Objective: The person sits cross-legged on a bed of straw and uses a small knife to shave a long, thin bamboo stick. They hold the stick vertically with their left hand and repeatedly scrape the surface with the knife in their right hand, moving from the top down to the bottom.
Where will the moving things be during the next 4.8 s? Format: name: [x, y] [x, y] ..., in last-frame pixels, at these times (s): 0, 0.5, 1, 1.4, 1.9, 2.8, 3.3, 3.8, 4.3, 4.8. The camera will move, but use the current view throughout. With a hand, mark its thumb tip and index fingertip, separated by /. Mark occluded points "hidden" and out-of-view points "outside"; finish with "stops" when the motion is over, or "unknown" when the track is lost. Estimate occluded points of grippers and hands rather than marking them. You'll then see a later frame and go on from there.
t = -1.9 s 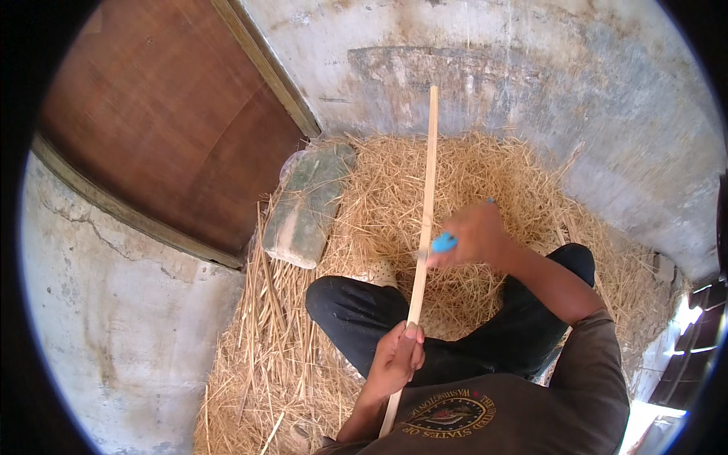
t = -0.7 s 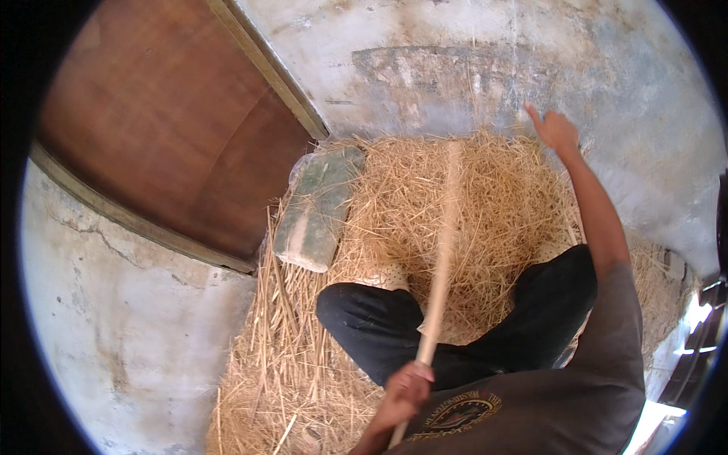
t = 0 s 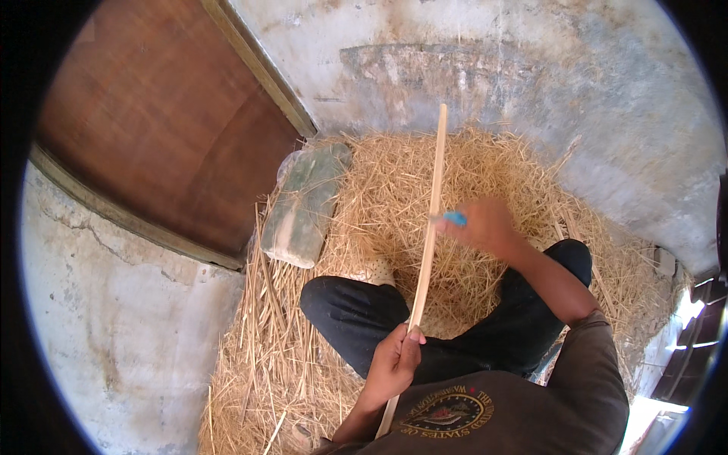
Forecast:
long thin bamboo stick: [424, 276] [428, 289] [448, 313] [445, 292] [442, 324] [452, 266] [430, 269] [421, 276] [428, 284] [458, 312]
blue utility knife: [458, 218] [465, 196] [528, 138] [500, 160] [504, 157] [492, 161] [452, 243] [448, 251] [464, 207] [525, 115]
left hand: [417, 334]/[422, 342] [420, 345]/[423, 353] [422, 386]/[425, 389] [423, 359]/[430, 359] [423, 394]/[426, 396] [432, 317]/[452, 311] [426, 317]/[428, 298] [420, 328]/[416, 307] [422, 346]/[417, 321] [425, 379]/[431, 360]
right hand: [434, 240]/[470, 234] [440, 212]/[476, 209] [509, 130]/[531, 156] [483, 151]/[489, 173] [493, 149]/[514, 160] [475, 156]/[481, 182] [432, 259]/[466, 246] [430, 267]/[462, 254] [445, 216]/[477, 215] [502, 108]/[527, 137]

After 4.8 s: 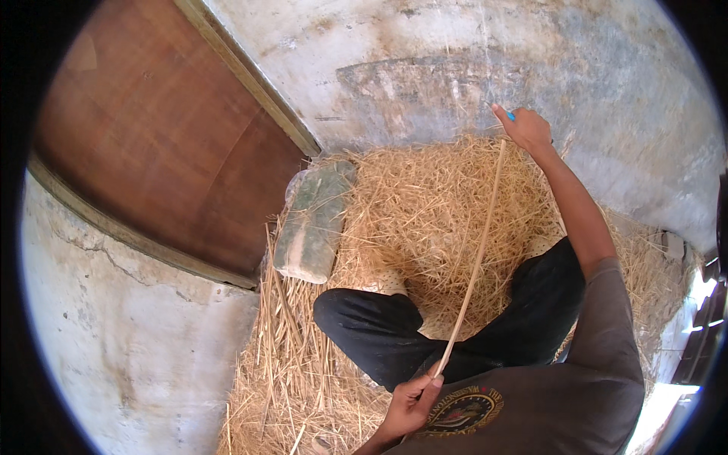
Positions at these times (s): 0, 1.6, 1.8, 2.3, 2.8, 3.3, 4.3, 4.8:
long thin bamboo stick: [463, 311] [444, 298] [433, 298] [421, 296] [428, 313] [426, 291] [434, 316] [441, 315]
blue utility knife: [512, 117] [479, 220] [452, 288] [448, 244] [508, 139] [457, 205] [471, 207] [479, 204]
left hand: [436, 378]/[441, 359] [433, 358]/[432, 345] [429, 352]/[430, 337] [423, 348]/[421, 330] [417, 371]/[416, 351] [423, 352]/[418, 331] [424, 383]/[428, 372] [428, 384]/[431, 378]
right hand: [489, 113]/[516, 138] [455, 236]/[484, 238] [436, 301]/[465, 287] [432, 250]/[464, 237] [485, 135]/[510, 160] [434, 221]/[466, 219] [454, 203]/[485, 208] [462, 198]/[494, 201]

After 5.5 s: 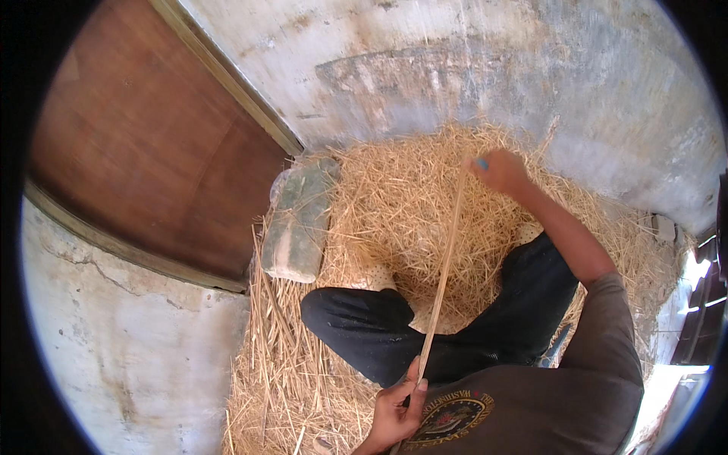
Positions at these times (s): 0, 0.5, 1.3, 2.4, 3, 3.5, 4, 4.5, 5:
long thin bamboo stick: [433, 321] [409, 286] [422, 287] [404, 283] [406, 291] [410, 299] [429, 314] [398, 285] [386, 286]
blue utility knife: [483, 165] [471, 236] [445, 219] [441, 247] [427, 260] [432, 241] [462, 125] [429, 277] [413, 272]
left hand: [423, 384]/[421, 362] [406, 352]/[409, 330] [411, 347]/[426, 329] [398, 344]/[408, 326] [407, 353]/[403, 332] [415, 364]/[412, 343] [425, 383]/[423, 359] [390, 346]/[402, 326] [388, 345]/[398, 323]
right hand: [462, 165]/[490, 179] [449, 238]/[475, 238] [423, 253]/[458, 238] [421, 252]/[454, 241] [409, 281]/[442, 254] [411, 263]/[446, 240] [446, 121]/[478, 137] [412, 293]/[443, 272] [397, 295]/[429, 266]

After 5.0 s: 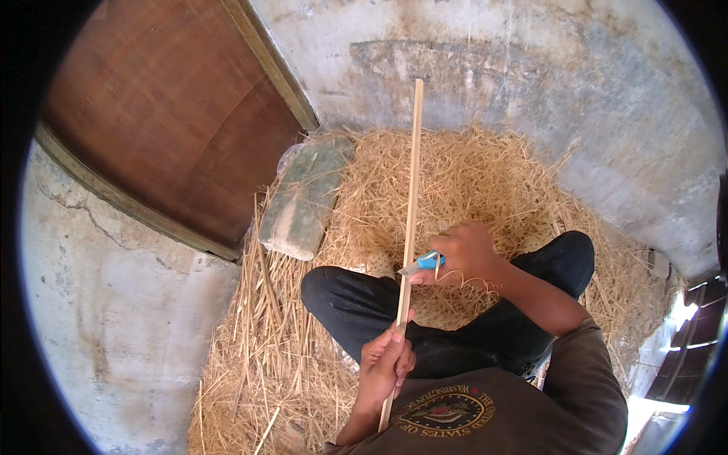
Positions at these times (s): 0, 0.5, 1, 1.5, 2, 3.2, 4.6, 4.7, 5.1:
long thin bamboo stick: [406, 271] [416, 278] [437, 280] [433, 283] [426, 274] [419, 278] [457, 296] [456, 297] [446, 277]
blue utility knife: [433, 260] [441, 217] [474, 153] [523, 153] [449, 252] [453, 234] [496, 154] [499, 152] [512, 156]
left hand: [400, 332]/[412, 311] [407, 341]/[413, 319] [424, 344]/[433, 324] [420, 347]/[427, 331] [415, 339]/[413, 311] [410, 342]/[411, 317] [441, 362]/[440, 334] [440, 370]/[444, 345] [423, 345]/[430, 321]
right hand: [414, 282]/[449, 257] [416, 242]/[452, 228] [450, 157]/[482, 166] [502, 145]/[523, 169] [431, 267]/[466, 254] [434, 261]/[459, 250] [475, 155]/[492, 167] [489, 140]/[504, 154] [510, 129]/[509, 163]

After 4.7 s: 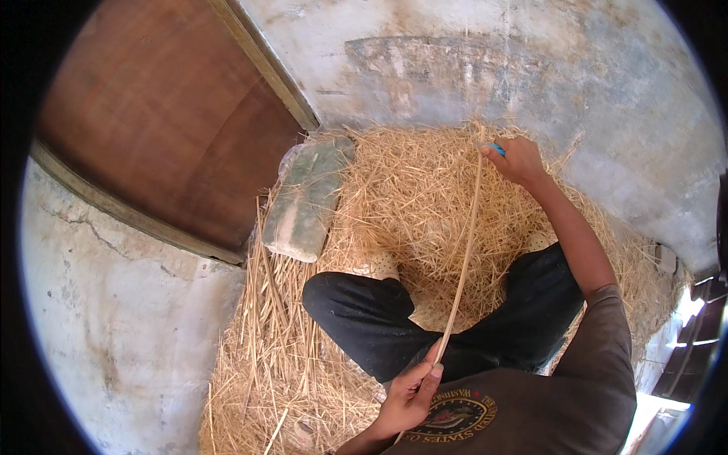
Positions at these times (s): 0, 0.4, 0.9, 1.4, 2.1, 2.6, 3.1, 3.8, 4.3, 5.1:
long thin bamboo stick: [456, 304] [445, 284] [452, 282] [452, 289] [450, 303] [411, 282] [419, 287] [419, 277] [417, 280] [416, 293]
blue utility knife: [499, 150] [513, 154] [500, 163] [493, 179] [493, 162] [460, 252] [448, 260] [450, 236] [434, 301] [434, 293]
left hand: [440, 378]/[444, 353] [423, 353]/[430, 328] [436, 325]/[444, 305] [442, 348]/[442, 328] [441, 369]/[440, 350] [411, 332]/[411, 309] [419, 342]/[416, 319] [415, 339]/[411, 319] [414, 342]/[411, 329] [411, 347]/[412, 344]
right hand: [489, 138]/[505, 151] [511, 125]/[510, 161] [478, 158]/[497, 173] [472, 179]/[497, 193] [480, 155]/[505, 171] [442, 262]/[475, 251] [425, 297]/[461, 272] [423, 270]/[462, 253] [420, 307]/[451, 287] [417, 302]/[453, 282]

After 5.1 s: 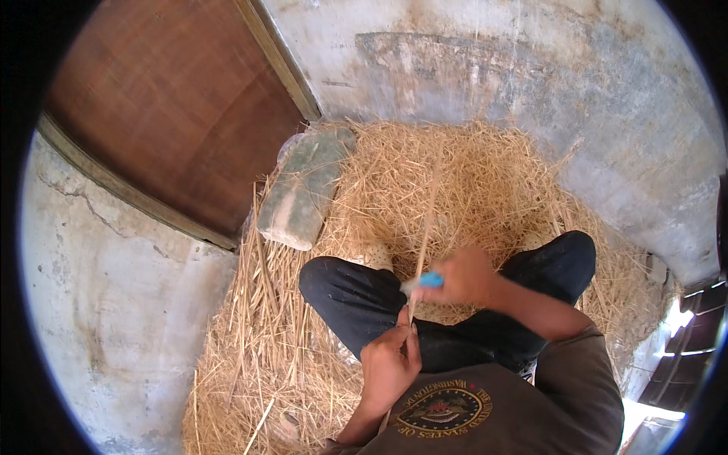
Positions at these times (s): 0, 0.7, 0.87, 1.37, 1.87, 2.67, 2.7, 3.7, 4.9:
long thin bamboo stick: [417, 278] [409, 275] [413, 275] [421, 277] [453, 291] [423, 260] [421, 260] [420, 268] [426, 269]
blue utility knife: [433, 280] [442, 225] [434, 260] [455, 214] [520, 139] [438, 254] [437, 255] [440, 254] [446, 281]
left hand: [410, 333]/[411, 329] [401, 333]/[399, 338] [409, 334]/[407, 337] [413, 337]/[412, 340] [431, 346]/[432, 330] [426, 302]/[425, 283] [424, 303]/[424, 284] [419, 320]/[416, 302] [418, 317]/[422, 303]
right hand: [417, 288]/[453, 270] [414, 251]/[447, 245] [417, 265]/[449, 254] [436, 226]/[466, 225] [504, 127]/[526, 157] [421, 277]/[455, 255] [420, 276]/[454, 254] [423, 264]/[454, 242] [430, 289]/[461, 274]

